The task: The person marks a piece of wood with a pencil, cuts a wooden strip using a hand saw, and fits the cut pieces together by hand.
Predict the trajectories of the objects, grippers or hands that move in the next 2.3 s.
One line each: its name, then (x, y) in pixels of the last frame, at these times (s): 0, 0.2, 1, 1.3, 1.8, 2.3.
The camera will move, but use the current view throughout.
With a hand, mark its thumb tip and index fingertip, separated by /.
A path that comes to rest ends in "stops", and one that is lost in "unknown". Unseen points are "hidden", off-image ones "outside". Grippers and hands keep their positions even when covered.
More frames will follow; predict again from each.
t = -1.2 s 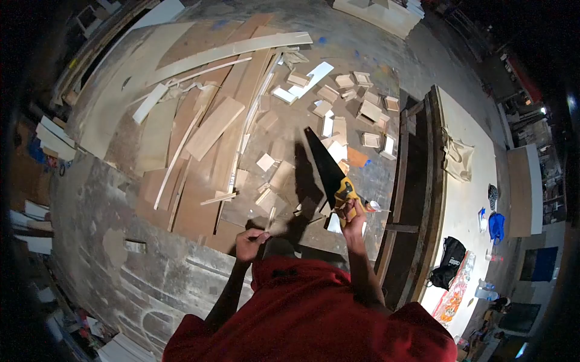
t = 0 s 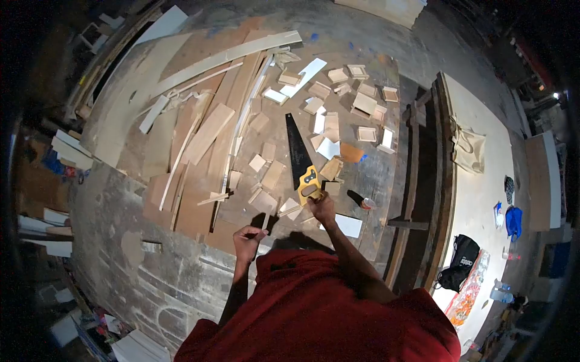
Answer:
short pale wooden strip: (266, 223) (266, 217) (306, 200) (317, 204) (339, 211) (356, 214)
left hand: (265, 232)/(261, 233) (264, 228)/(261, 225) (301, 219)/(299, 213) (313, 222)/(312, 213) (334, 222)/(332, 218) (349, 221)/(346, 221)
right hand: (309, 199)/(320, 190) (297, 212)/(295, 202) (308, 206)/(306, 204) (323, 207)/(319, 201) (342, 214)/(338, 209) (360, 216)/(354, 214)

